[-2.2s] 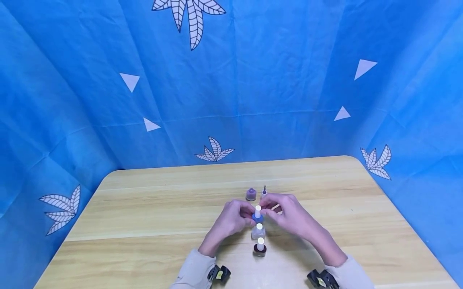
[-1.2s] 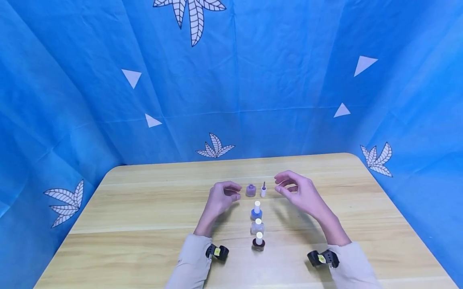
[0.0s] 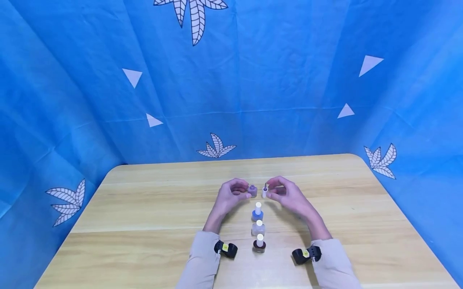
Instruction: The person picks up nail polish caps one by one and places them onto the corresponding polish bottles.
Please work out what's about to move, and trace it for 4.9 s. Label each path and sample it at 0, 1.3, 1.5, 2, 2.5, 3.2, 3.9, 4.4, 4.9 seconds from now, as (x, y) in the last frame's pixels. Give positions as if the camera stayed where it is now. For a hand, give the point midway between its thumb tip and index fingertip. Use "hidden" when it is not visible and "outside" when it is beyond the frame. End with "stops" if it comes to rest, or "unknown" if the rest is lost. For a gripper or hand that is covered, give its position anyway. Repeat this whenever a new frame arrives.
purple nail polish bottle: (252, 191) (251, 191) (252, 190) (252, 185) (250, 181) (250, 178) (252, 181) stops
white nail polish cap with brush: (265, 193) (268, 195) (268, 194) (270, 191) (279, 183) (282, 175) (281, 176) (279, 177) (275, 177)
left hand: (246, 190) (248, 190) (248, 189) (249, 184) (247, 181) (247, 177) (248, 179) stops
right hand: (264, 190) (265, 194) (265, 193) (268, 190) (274, 183) (280, 176) (280, 177) (278, 178) (275, 178)

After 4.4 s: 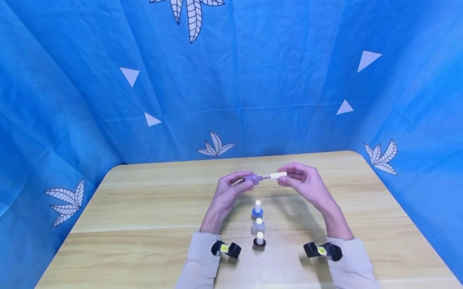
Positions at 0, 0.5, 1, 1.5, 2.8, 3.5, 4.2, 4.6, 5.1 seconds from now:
white nail polish cap with brush: (278, 175) (274, 175) (271, 178) stops
right hand: (277, 176) (274, 177) (274, 178) (273, 179) (272, 180) stops

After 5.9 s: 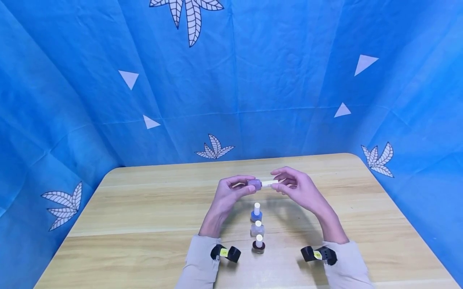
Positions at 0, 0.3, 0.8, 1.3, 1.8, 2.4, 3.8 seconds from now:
purple nail polish bottle: (255, 185) (254, 185) (255, 185) (255, 184) (255, 185) (255, 185) (257, 201)
white nail polish cap with brush: (270, 183) (269, 182) (270, 183) (270, 182) (268, 183) (270, 183) (258, 193)
left hand: (252, 184) (252, 184) (252, 184) (251, 184) (252, 184) (252, 183) (253, 203)
right hand: (269, 182) (269, 184) (272, 186) (267, 184) (270, 186) (266, 186) (255, 194)

